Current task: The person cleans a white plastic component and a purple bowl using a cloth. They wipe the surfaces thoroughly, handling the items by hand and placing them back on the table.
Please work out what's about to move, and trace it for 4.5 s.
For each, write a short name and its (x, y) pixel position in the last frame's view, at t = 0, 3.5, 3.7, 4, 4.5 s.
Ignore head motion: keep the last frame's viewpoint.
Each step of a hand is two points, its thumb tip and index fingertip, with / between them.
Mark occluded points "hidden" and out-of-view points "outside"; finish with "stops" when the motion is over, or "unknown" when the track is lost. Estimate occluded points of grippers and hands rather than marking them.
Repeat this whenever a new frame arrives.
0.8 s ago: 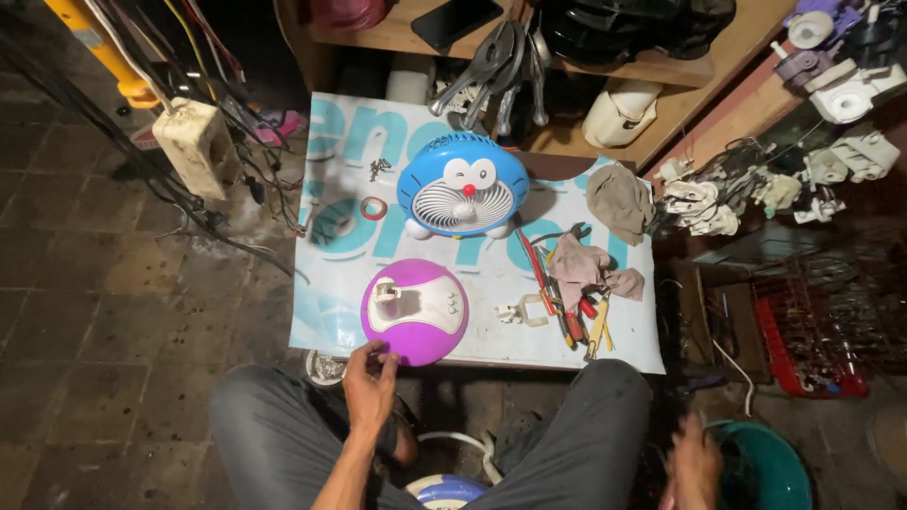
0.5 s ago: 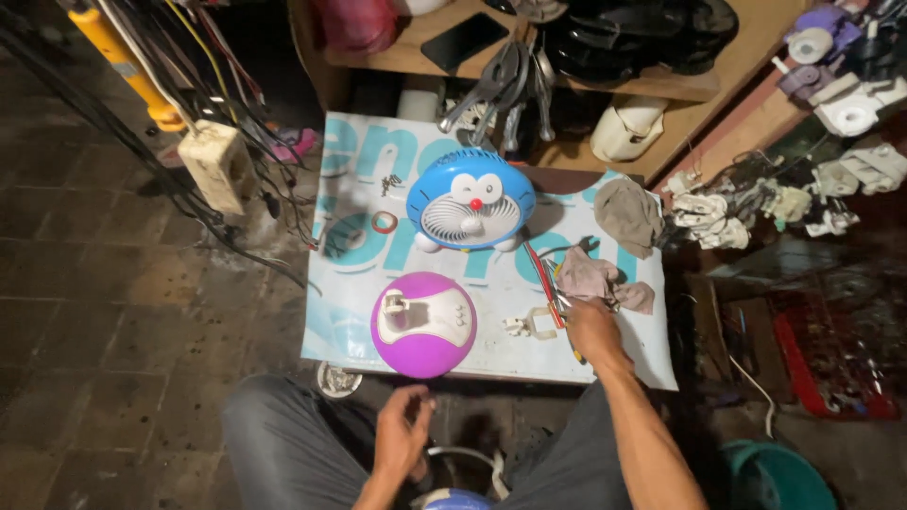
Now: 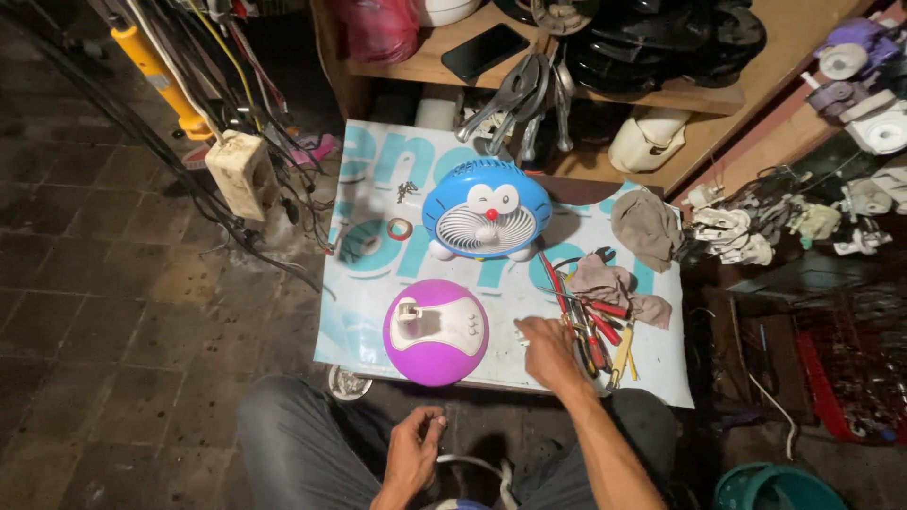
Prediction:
grey-beige cleaning cloth: (648, 227) (557, 415) (509, 430) (483, 398) (604, 329)
small white plastic U-shaped bracket: (529, 333) (550, 345) stops
left hand: (439, 420)/(444, 420) (528, 462)/(553, 462) (512, 393)/(537, 388) (460, 362)/(484, 374) (516, 422)/(514, 403)

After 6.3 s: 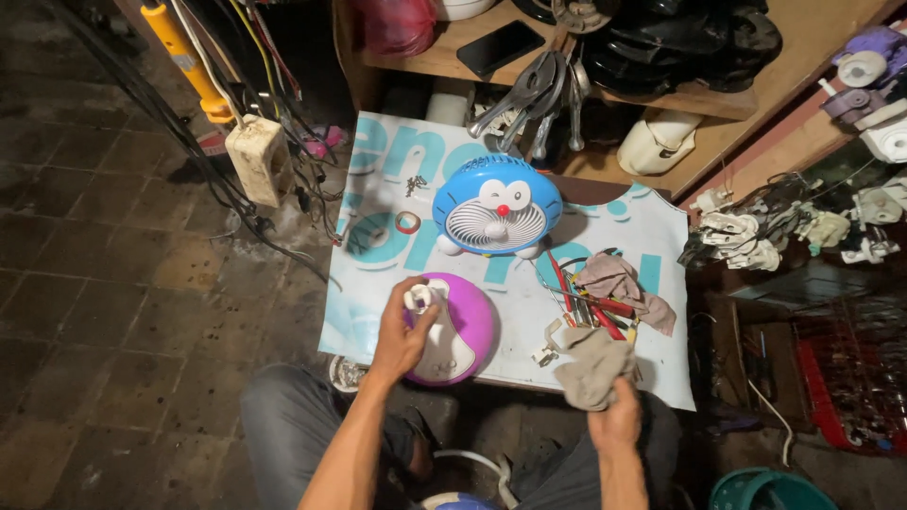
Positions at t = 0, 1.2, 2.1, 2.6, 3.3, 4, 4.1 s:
purple round fan base with white stem: (448, 330) (439, 341) (427, 344) (428, 344) (436, 336) (440, 324) (440, 322)
grey-beige cleaning cloth: (594, 366) (479, 370) (447, 357) (445, 379) (418, 384) (469, 328) (464, 323)
left hand: (435, 306)/(425, 282) (448, 288)/(444, 290) (442, 293)/(443, 296) (444, 294)/(446, 298) (443, 295)/(444, 299) (432, 291)/(421, 292) (434, 289)/(417, 288)
right hand: (607, 375)/(604, 363) (485, 368)/(494, 341) (463, 353)/(454, 349) (448, 372)/(444, 351) (421, 384)/(416, 382) (479, 344)/(488, 327) (465, 344)/(473, 326)

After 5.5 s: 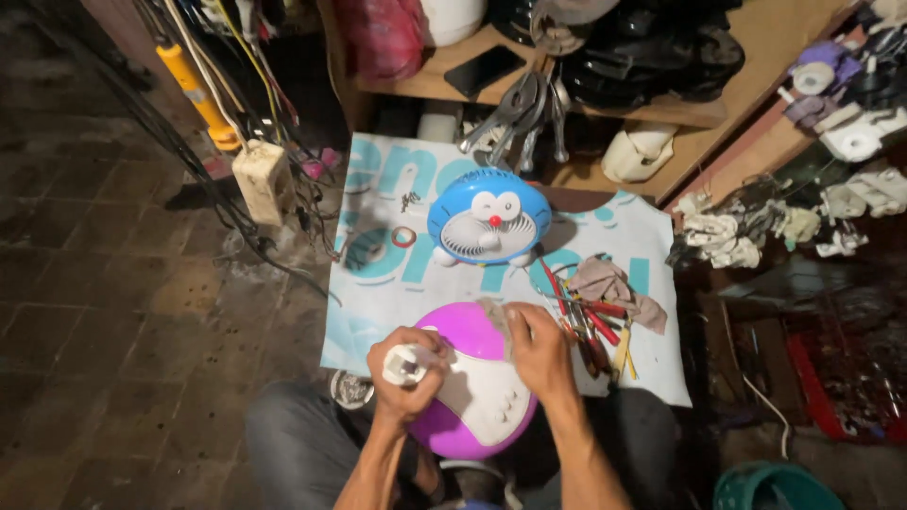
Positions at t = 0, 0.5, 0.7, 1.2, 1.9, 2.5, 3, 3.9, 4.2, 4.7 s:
purple round fan base with white stem: (468, 381) (457, 380) (468, 386) (469, 422) (504, 469) (485, 463) (492, 388) (459, 434) (463, 463) (456, 466)
grey-beige cleaning cloth: (497, 317) (513, 372) (505, 385) (536, 346) (498, 384) (483, 380) (469, 419) (531, 417) (472, 421) (477, 417)
left hand: (438, 355)/(434, 351) (417, 329)/(403, 341) (453, 356)/(438, 355) (423, 352)/(423, 340) (484, 448)/(496, 438) (445, 361)/(457, 363) (449, 361)/(448, 365) (409, 383)/(433, 370) (431, 376)/(442, 383) (384, 359)/(429, 363)
right hand: (512, 315)/(505, 307) (505, 392)/(510, 365) (513, 367)/(509, 340) (556, 331)/(546, 320) (491, 369)/(480, 365) (499, 385)/(506, 353) (482, 423)/(482, 377) (542, 370)/(546, 363) (485, 432)/(489, 403) (498, 417)/(495, 413)

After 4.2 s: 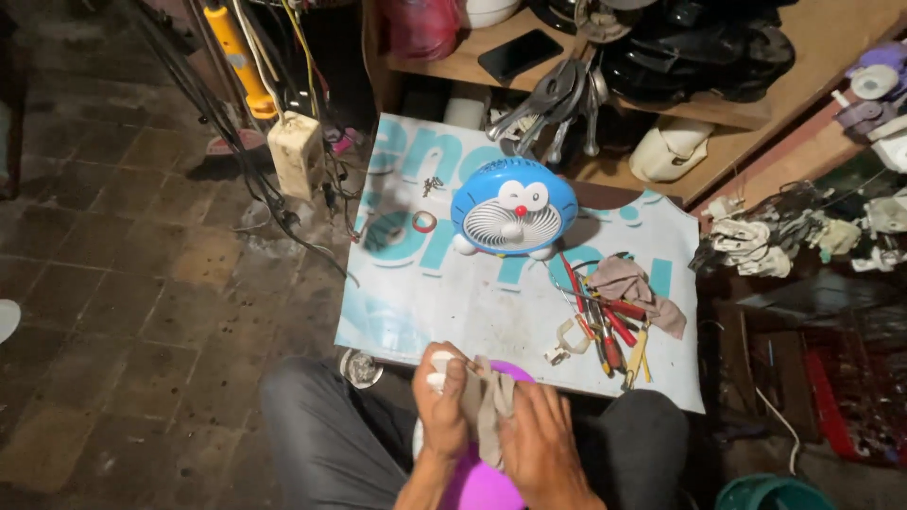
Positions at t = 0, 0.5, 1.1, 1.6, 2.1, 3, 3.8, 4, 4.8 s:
purple round fan base with white stem: (479, 446) (469, 449) (479, 397) (486, 367) (465, 367) (422, 362) (447, 345) (449, 358) (466, 382)
grey-beige cleaning cloth: (488, 407) (493, 402) (570, 350) (561, 353) (559, 370) (484, 321) (486, 337) (486, 339) (486, 317)
left hand: (452, 359)/(461, 366) (402, 338)/(447, 346) (469, 362)/(409, 308) (540, 405)/(456, 358) (495, 377)/(442, 363) (448, 358)/(439, 363) (484, 391)/(472, 385) (471, 376)/(456, 385) (489, 396)/(471, 419)
right hand: (500, 418)/(506, 390) (514, 404)/(510, 400) (531, 364)/(552, 352) (550, 371)/(473, 374) (529, 363)/(543, 355) (484, 326)/(491, 327) (483, 337)/(484, 324) (483, 349)/(485, 335) (484, 316)/(487, 307)

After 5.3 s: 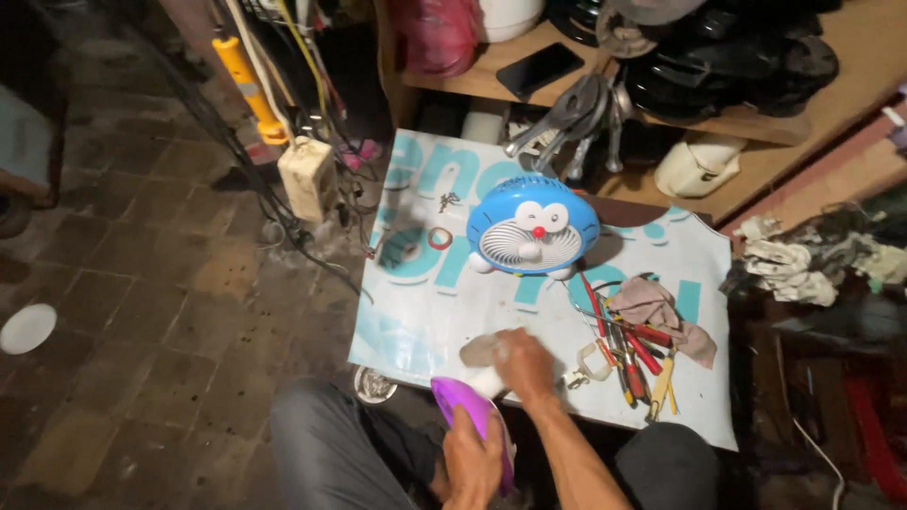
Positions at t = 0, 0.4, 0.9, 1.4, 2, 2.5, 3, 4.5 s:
purple round fan base with white stem: (473, 422) (453, 393) (462, 394) (486, 385) (476, 367) (484, 340) (497, 338) (499, 341)
grey-beige cleaning cloth: (483, 350) (498, 346) (520, 357) (567, 371) (623, 388) (654, 393) (644, 384) (685, 265)
left hand: (492, 413)/(477, 421) (497, 446)/(487, 441) (477, 455)/(480, 452) (484, 447)/(481, 454) (492, 438)/(507, 425) (519, 378)/(536, 354) (561, 381)/(542, 340) (472, 469)/(466, 478)
right hand: (500, 347)/(497, 336) (503, 339)/(502, 327) (525, 342)/(528, 335) (570, 352)/(578, 347) (662, 376)/(642, 364) (688, 385)/(667, 372) (684, 381)/(663, 364) (688, 289)/(701, 265)

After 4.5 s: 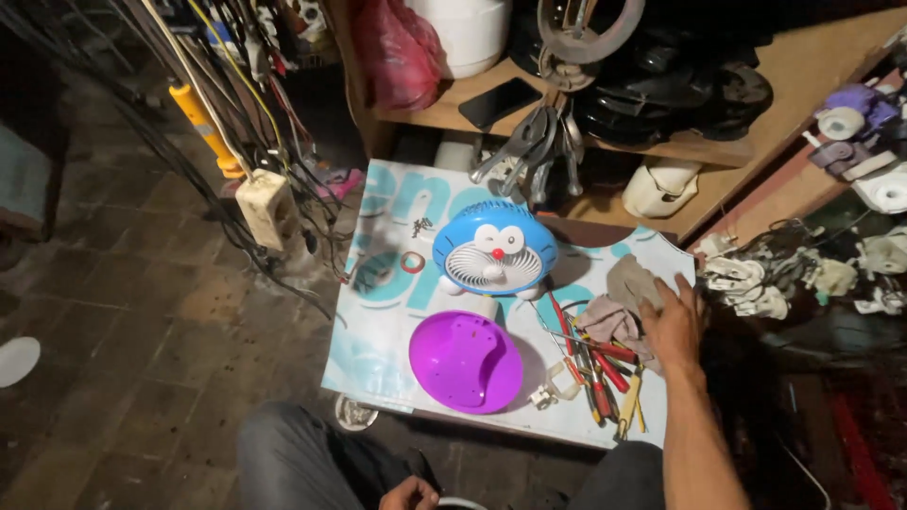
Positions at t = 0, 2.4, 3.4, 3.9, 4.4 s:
left hand: (436, 494)/(429, 504) (395, 486)/(333, 451) outside/(177, 499) unknown
right hand: (643, 308)/(653, 285) (591, 483)/(668, 470) (659, 509)/(669, 499) (714, 445)/(708, 440) (503, 367)/(504, 353)

